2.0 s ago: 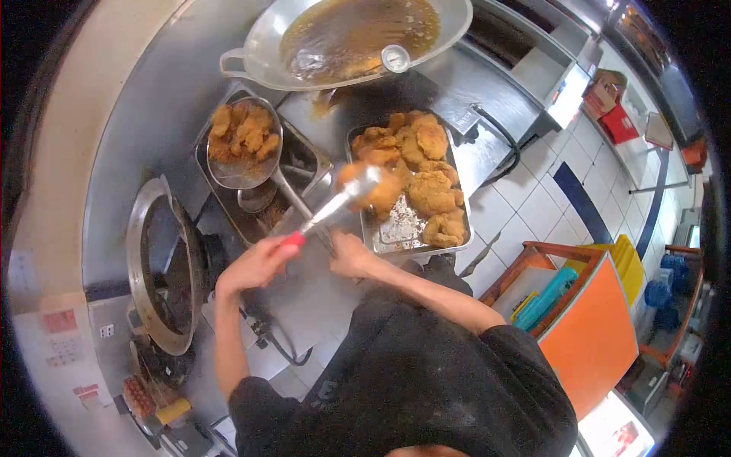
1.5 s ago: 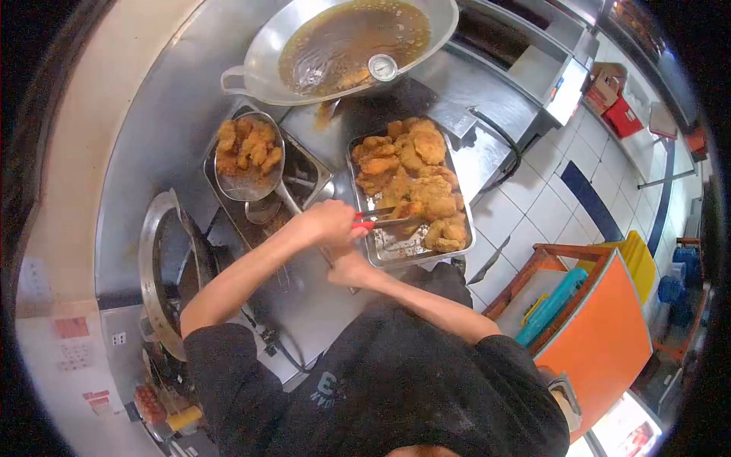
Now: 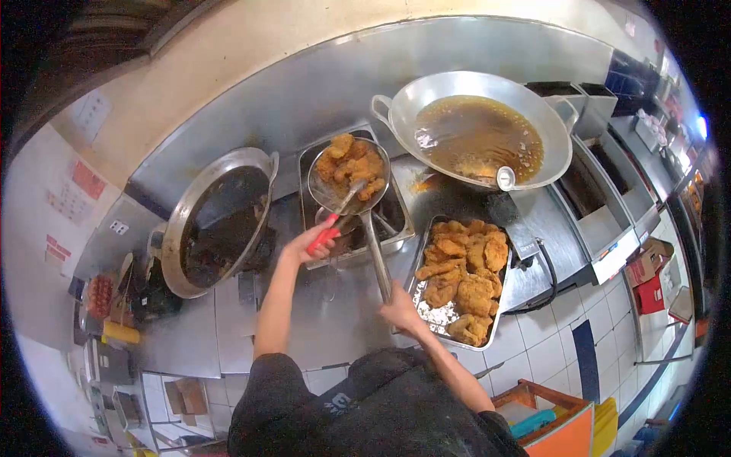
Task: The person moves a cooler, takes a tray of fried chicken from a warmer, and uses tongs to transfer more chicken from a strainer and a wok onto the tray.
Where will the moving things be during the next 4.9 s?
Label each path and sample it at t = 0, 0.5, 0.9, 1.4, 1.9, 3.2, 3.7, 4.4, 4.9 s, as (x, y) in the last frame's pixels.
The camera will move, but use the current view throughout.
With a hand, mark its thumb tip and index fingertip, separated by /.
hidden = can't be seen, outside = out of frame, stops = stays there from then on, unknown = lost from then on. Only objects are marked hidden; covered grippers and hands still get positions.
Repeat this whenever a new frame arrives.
red-handled metal tongs: (340, 210) (358, 203) (351, 198) (345, 221) (347, 217) (418, 287) (426, 227) (433, 175) (436, 151)
long-handled mesh strainer: (349, 177) (346, 174) (344, 174) (350, 174) (351, 177) (371, 182) (369, 176) (366, 181) (363, 183)
bunch of fried chicken pieces: (363, 177) (360, 172) (356, 171) (355, 189) (347, 182) (438, 300) stops
golden fried chicken piece: (477, 169) (477, 169) (477, 169) (477, 169) (477, 169) (477, 169) (477, 169) (462, 162) (452, 157)
left hand: (331, 215)/(339, 233) (351, 193)/(370, 201) (349, 195)/(361, 204) (346, 233)/(357, 238) (347, 231)/(359, 232) (406, 289)/(384, 288) (399, 246)/(387, 222) (464, 160)/(462, 149) (423, 141)/(420, 139)
right hand: (381, 302)/(392, 284) (382, 301)/(391, 286) (381, 296)/(390, 279) (381, 302)/(393, 285) (381, 306)/(391, 288) (378, 310)/(384, 300) (384, 310)/(394, 293) stops

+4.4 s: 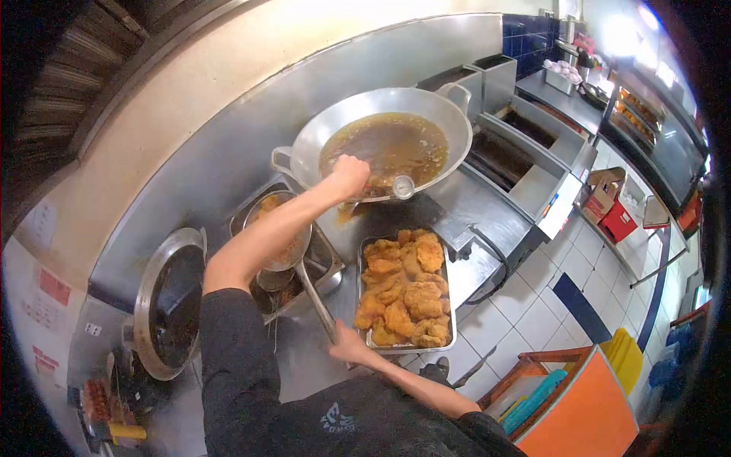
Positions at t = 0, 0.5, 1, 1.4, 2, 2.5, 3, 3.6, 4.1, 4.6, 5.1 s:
red-handled metal tongs: (329, 208) (331, 183) (313, 164) (318, 186) (317, 247) (312, 253) (249, 254) (248, 261) (258, 282) (317, 289) (358, 300)
long-handled mesh strainer: (280, 232) (277, 235) (274, 231) (282, 233) (287, 228) (274, 229) (265, 236) (260, 239) (252, 250) (277, 234) (285, 234)
golden fried chicken piece: (364, 184) (354, 182) (336, 150) (338, 173) (348, 217) (391, 276) stops
crispy fried chicken piece: hidden hidden hidden hidden hidden (257, 228) (257, 228) (263, 238) (266, 249) (351, 264) (389, 303)
left hand: (360, 183)/(355, 173) (317, 179)/(315, 178) (297, 174)/(294, 168) (297, 198)/(295, 206) (291, 270)/(293, 262) (296, 269)/(287, 266) (251, 261)/(247, 276) (247, 267)/(251, 282) (262, 301)/(271, 305) (296, 308)/(302, 309) (337, 301)/(332, 304)

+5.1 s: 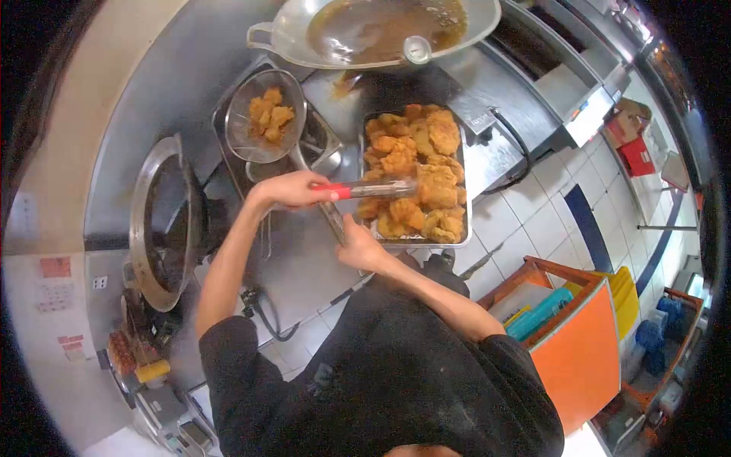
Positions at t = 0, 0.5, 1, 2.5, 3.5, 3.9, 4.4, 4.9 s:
red-handled metal tongs: (360, 190) (228, 140) (248, 138) (306, 180) (377, 200) (382, 205) (384, 176) (388, 164)
long-handled mesh strainer: (265, 117) (254, 119) (248, 121) (264, 119) (267, 116) (270, 114) (263, 114) (260, 116)
fried chicken drumstick cluster: (265, 109) (265, 109) (252, 111) (332, 125) (404, 158) (417, 155) (397, 129) (374, 123)
left hand: (333, 193)/(328, 196) (229, 159)/(224, 173) (244, 149)/(256, 158) (284, 215)/(305, 212) (369, 231)/(354, 208) (368, 233)/(359, 204) (367, 201)/(375, 205) (380, 177)/(395, 188)
right hand: (341, 244)/(349, 219) (341, 243)/(346, 220) (344, 248)/(349, 221) (353, 246)/(360, 222) (347, 249)/(347, 236) (344, 252)/(344, 241) (346, 253)/(343, 239) (344, 259)/(342, 241)

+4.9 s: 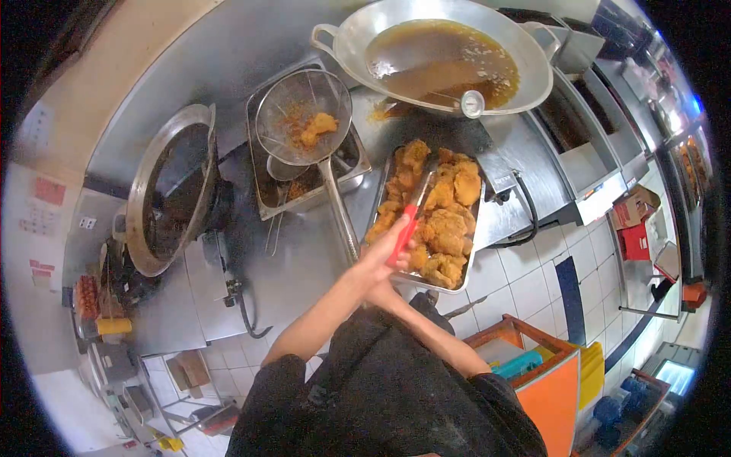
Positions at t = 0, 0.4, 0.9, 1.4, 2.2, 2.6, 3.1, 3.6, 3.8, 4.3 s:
red-handled metal tongs: (416, 202) (389, 194) (401, 176) (415, 186) (292, 176) (290, 154) (312, 229) (343, 287) (356, 288) (311, 282)
long-handled mesh strainer: (304, 118) (309, 117) (313, 120) (307, 121) (288, 129) (304, 128) (300, 137) (291, 137) (284, 139) (272, 141)
fried chicken drumstick cluster: (413, 160) (425, 158) (440, 159) (444, 163) (435, 163) stops
small fried chicken drumstick: (319, 128) (319, 128) (319, 128) (319, 128) (319, 128) (302, 132) (344, 184) (371, 254) stops
left hand: (405, 212)/(415, 225) (374, 212)/(370, 211) (386, 181)/(383, 176) (395, 197)/(398, 198) (286, 187)/(268, 163) (286, 164)/(284, 165) (288, 259)/(300, 249) (321, 312)/(332, 305) (341, 309)/(348, 302) (310, 314)/(297, 297)
right hand: (345, 278)/(348, 261) (350, 271)/(357, 247) (357, 270)/(368, 249) (353, 269)/(364, 243) (362, 272)/(369, 246) (372, 273)/(380, 244) (415, 220)/(413, 206) (406, 227)/(403, 213) (390, 239)/(386, 235) (369, 243)/(383, 255)

